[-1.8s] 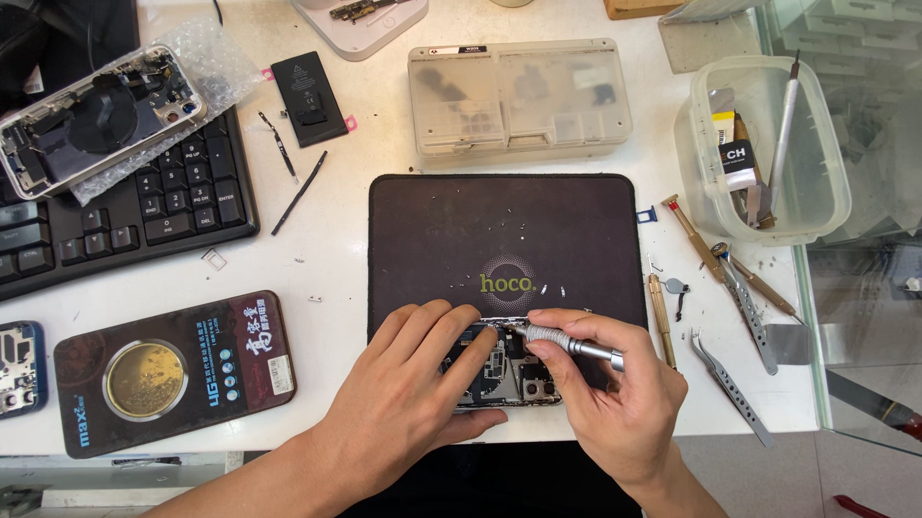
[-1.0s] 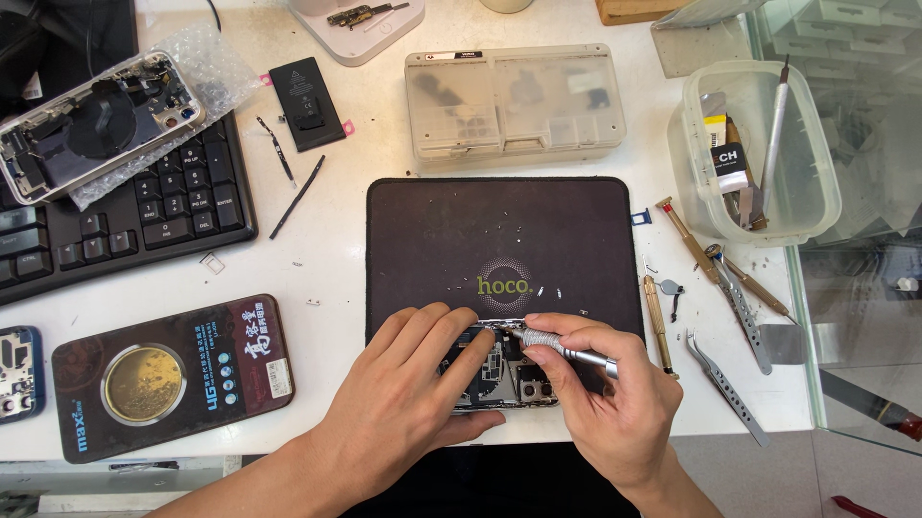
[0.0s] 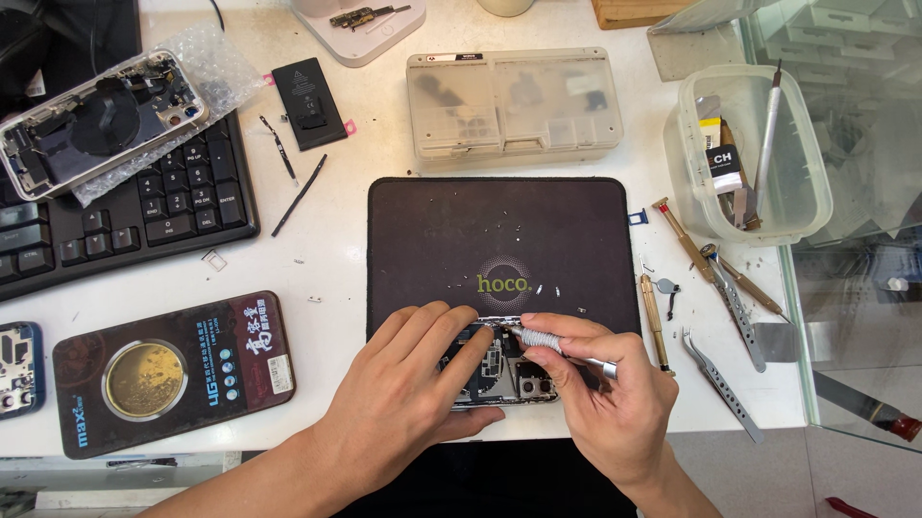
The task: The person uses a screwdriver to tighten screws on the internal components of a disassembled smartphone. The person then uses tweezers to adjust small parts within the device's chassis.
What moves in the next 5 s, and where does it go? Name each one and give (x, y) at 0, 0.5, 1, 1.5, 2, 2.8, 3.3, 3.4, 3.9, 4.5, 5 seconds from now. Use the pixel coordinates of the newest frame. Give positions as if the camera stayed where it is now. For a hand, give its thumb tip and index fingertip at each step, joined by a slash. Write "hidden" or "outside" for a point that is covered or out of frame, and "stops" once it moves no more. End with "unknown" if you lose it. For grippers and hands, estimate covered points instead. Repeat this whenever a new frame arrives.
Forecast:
silver precision tool with ribbed grip: (559, 345) (559, 345) (558, 343) (559, 343) (560, 345) (527, 377) (510, 356) (510, 356) (509, 352) (511, 356) (514, 349)
right hand: (539, 350)/(569, 341) (539, 349)/(570, 340) (539, 349)/(570, 340) (539, 347)/(570, 338) (539, 348)/(570, 340) (502, 384)/(530, 378) (499, 396)/(520, 396) (501, 395)/(524, 394) (501, 395)/(522, 395) (500, 401)/(519, 407) (505, 397)/(528, 395)

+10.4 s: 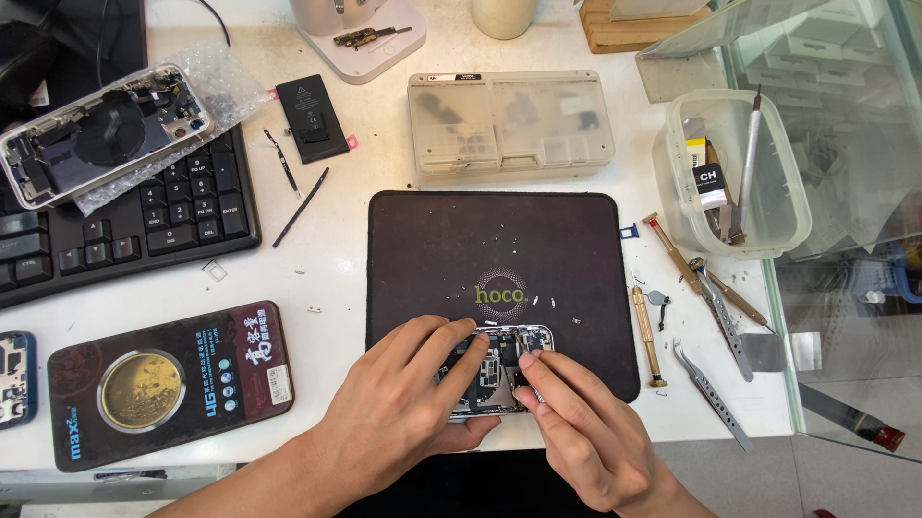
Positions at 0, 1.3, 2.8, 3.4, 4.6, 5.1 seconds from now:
silver precision tool with ribbed grip: (523, 354) (577, 365) (580, 355) (574, 368) (565, 374) (567, 370)
right hand: (521, 394)/(544, 395) (559, 369)/(585, 361) (570, 357)/(589, 354) (558, 369)/(582, 366) (541, 371)/(567, 369) (546, 369)/(570, 367)

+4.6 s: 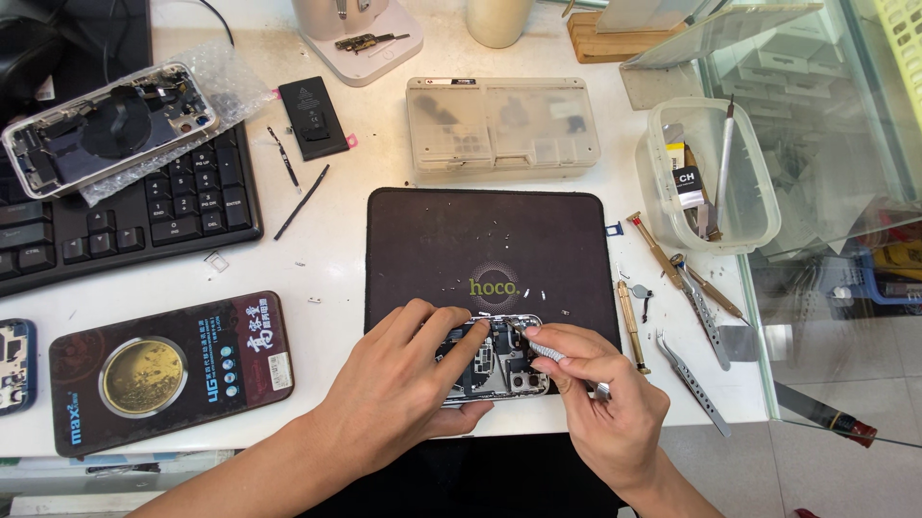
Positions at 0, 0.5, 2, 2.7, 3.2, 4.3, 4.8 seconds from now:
silver precision tool with ribbed grip: (563, 361) (565, 358) (548, 362) (522, 347) stops
right hand: (540, 359)/(566, 356) (545, 358)/(569, 354) (532, 363)/(554, 361) (516, 384)/(536, 388) (515, 386)/(528, 385) stops

